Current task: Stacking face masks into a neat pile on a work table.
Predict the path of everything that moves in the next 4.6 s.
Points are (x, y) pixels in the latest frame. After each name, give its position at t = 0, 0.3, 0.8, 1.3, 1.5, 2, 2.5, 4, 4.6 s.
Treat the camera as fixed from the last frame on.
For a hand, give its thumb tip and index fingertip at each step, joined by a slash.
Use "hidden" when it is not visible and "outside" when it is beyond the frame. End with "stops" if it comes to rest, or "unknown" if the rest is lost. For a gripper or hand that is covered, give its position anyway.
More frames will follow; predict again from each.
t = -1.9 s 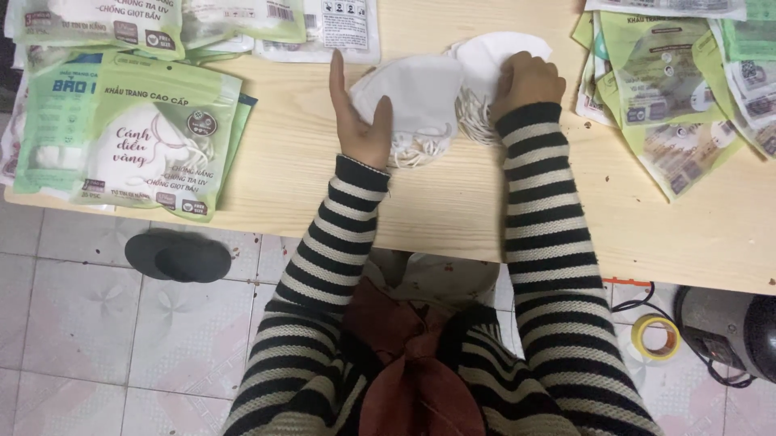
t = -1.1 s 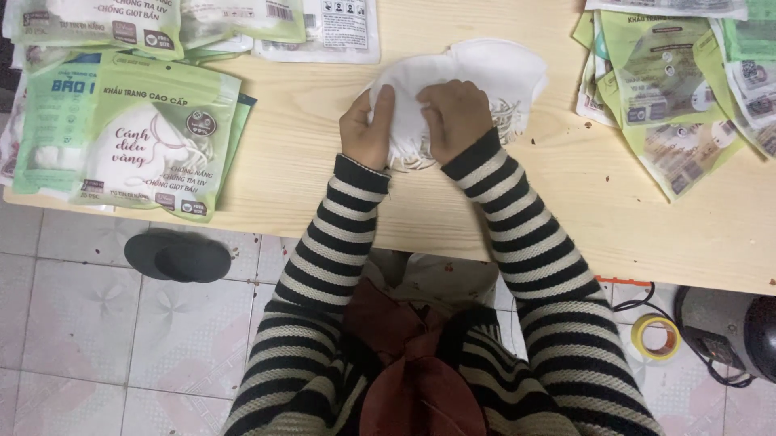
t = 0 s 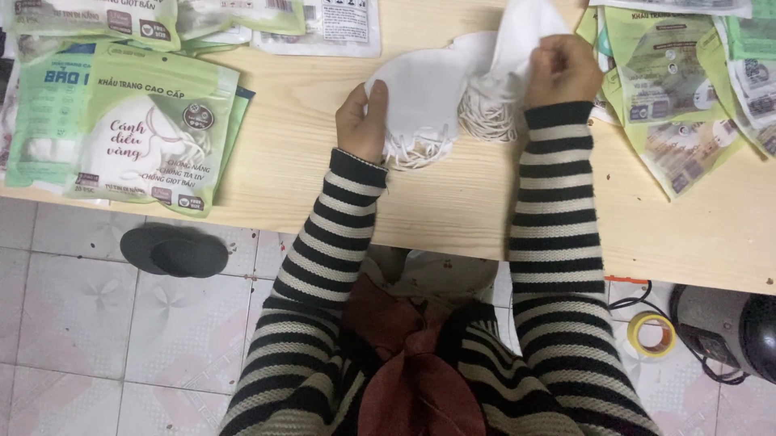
stack of white face masks: (418, 97) (414, 102) (411, 106) (427, 109) (424, 110) (413, 113) (414, 111) (427, 89) (431, 104)
white face mask: (524, 42) (465, 69) (415, 96) hidden hidden hidden hidden hidden hidden
white face mask: hidden hidden hidden (496, 55) (497, 55) (433, 86) (417, 99) hidden hidden
left hand: (379, 84)/(393, 84) (378, 83)/(394, 97) (393, 88)/(399, 78) (392, 87)/(402, 78) (391, 88)/(402, 80) (385, 88)/(390, 68) (394, 89)/(406, 75) (395, 65)/(408, 53) (410, 69)/(433, 67)
right hand: (547, 52)/(542, 48) (481, 72)/(481, 70) (434, 97)/(429, 97) (497, 77)/(501, 75) (511, 76)/(504, 79) (458, 88)/(454, 93) (422, 111)/(424, 115) (426, 103)/(434, 89) (443, 90)/(462, 53)

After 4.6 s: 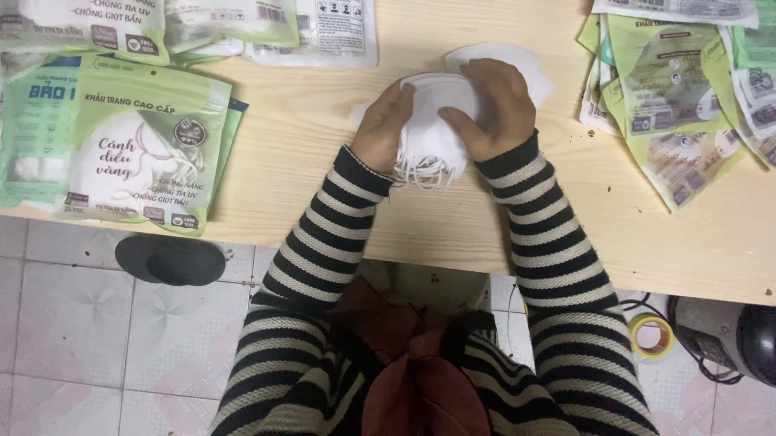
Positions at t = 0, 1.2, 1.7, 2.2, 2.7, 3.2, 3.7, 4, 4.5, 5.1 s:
stack of white face masks: (432, 121) (431, 108) (415, 105) (421, 111) (419, 104) (415, 103) (416, 107) (418, 106) (422, 99) (412, 95)
white face mask: hidden (501, 65) (464, 67) (429, 96) hidden hidden hidden hidden hidden hidden
white face mask: hidden hidden hidden hidden (498, 66) (496, 62) (449, 73) (429, 92) hidden hidden
white face mask: hidden hidden hidden hidden hidden hidden hidden hidden (498, 76) (520, 62)
left hand: (409, 86)/(434, 82) (397, 84)/(405, 73) (384, 78)/(391, 62) (390, 75)/(408, 65) (381, 78)/(387, 67) (378, 78)/(385, 65) (383, 77)/(393, 61) (378, 76)/(397, 92) (383, 76)/(393, 65) (375, 74)/(381, 61)
right hand: (444, 107)/(464, 70) (503, 82)/(506, 74) (505, 76)/(498, 83) (446, 114)/(449, 114) (492, 91)/(504, 77) (520, 64)/(512, 78) (478, 87)/(473, 92) (439, 109)/(453, 132) (493, 97)/(507, 79) (548, 62)/(544, 68)

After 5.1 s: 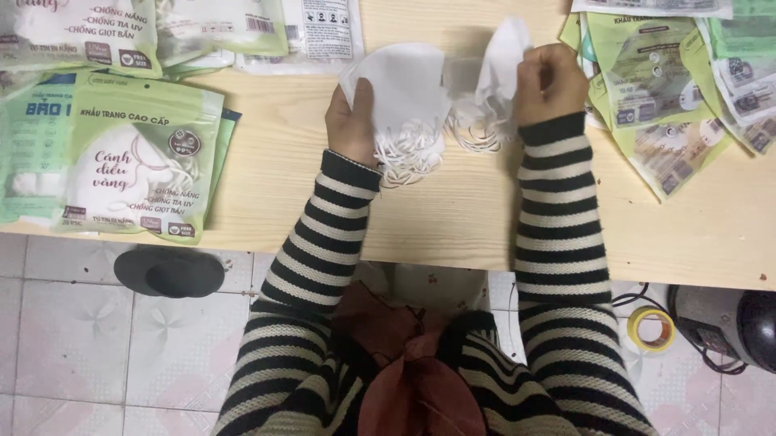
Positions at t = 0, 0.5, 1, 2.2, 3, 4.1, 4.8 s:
stack of white face masks: (400, 99) (409, 109) (409, 101) (409, 108) (414, 101) (412, 112) (414, 116)
white face mask: (503, 63) (419, 92) hidden hidden hidden hidden hidden
white face mask: hidden hidden hidden hidden (492, 75) (427, 98) hidden
left hand: (362, 80)/(369, 67) (372, 81)/(389, 66) (377, 85)/(378, 69) (379, 80)/(392, 62) (385, 90)/(356, 52) (386, 88)/(397, 88) (383, 95)/(389, 88)
right hand: (531, 62)/(526, 68) (443, 102)/(440, 112) (480, 84)/(484, 74) (430, 114)/(432, 115) (486, 110)/(483, 110) (439, 103)/(444, 90) (495, 96)/(490, 98)

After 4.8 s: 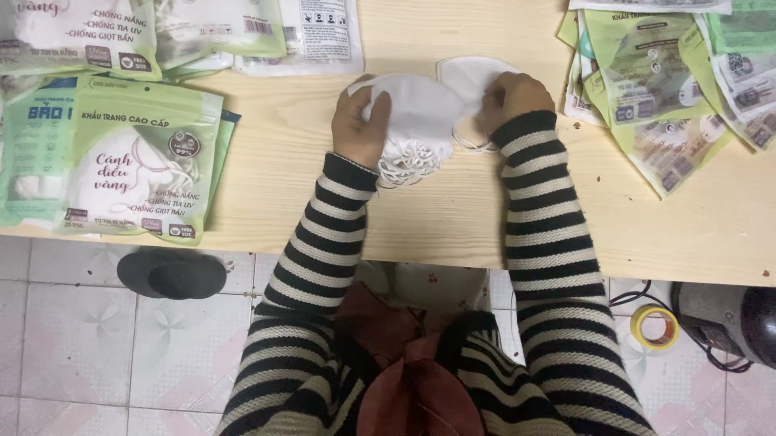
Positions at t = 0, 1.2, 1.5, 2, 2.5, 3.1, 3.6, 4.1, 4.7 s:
stack of white face masks: (412, 116) (408, 116) (410, 109) (406, 107) (410, 112) (348, 72) (367, 75) (412, 105) (400, 103)
pile of white face masks: (477, 80) hidden hidden hidden hidden (402, 117) (454, 85) (490, 70) (499, 63)
white face mask: (477, 78) (412, 101) hidden hidden hidden hidden hidden hidden hidden
white face mask: hidden (491, 79) (491, 79) (479, 73) (420, 95) hidden hidden hidden hidden
left hand: (382, 96)/(388, 89) (381, 87)/(397, 86) (361, 83)/(372, 70) (359, 81)/(371, 70) (374, 87)/(385, 113) (324, 74)/(358, 80) (330, 74)/(345, 58) (369, 86)/(381, 75) (370, 86)/(380, 74)
right hand: (494, 96)/(489, 98) (423, 113)/(426, 124) (482, 87)/(497, 81) (495, 80)/(494, 93) (432, 110)/(435, 116) (400, 120)/(410, 98) (418, 122)/(422, 93) (510, 54)/(543, 23) (521, 54)/(543, 33)

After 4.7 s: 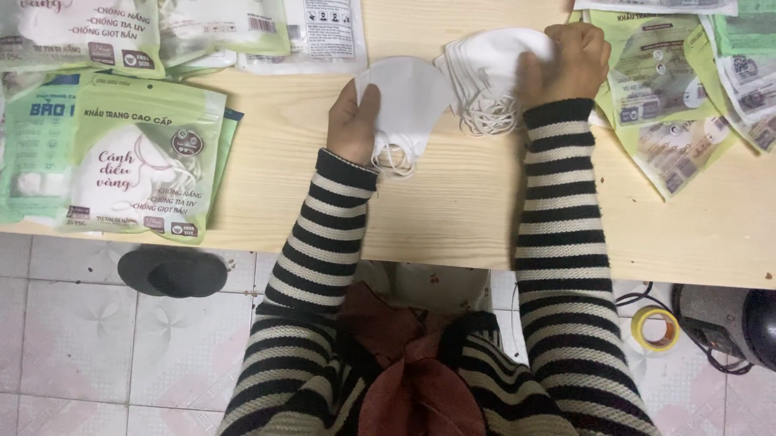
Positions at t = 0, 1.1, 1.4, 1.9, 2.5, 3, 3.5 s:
stack of white face masks: (404, 103) (420, 110) (417, 112) (421, 113) (423, 118) (409, 101) (399, 99)
pile of white face masks: (495, 70) (495, 70) (495, 70) (495, 70) (495, 70) (492, 72) (491, 51)
left hand: (374, 86)/(383, 74) (382, 87)/(395, 72) (378, 84)/(398, 82) (381, 86)/(397, 73) (395, 93)/(408, 84) (371, 82)/(381, 69) (361, 83)/(365, 74)
right hand: (525, 56)/(547, 35) (446, 91)/(456, 69) (464, 76)/(467, 74) (447, 87)/(452, 78) (442, 89)/(452, 66) (457, 117)/(514, 50) (495, 90)/(511, 50)

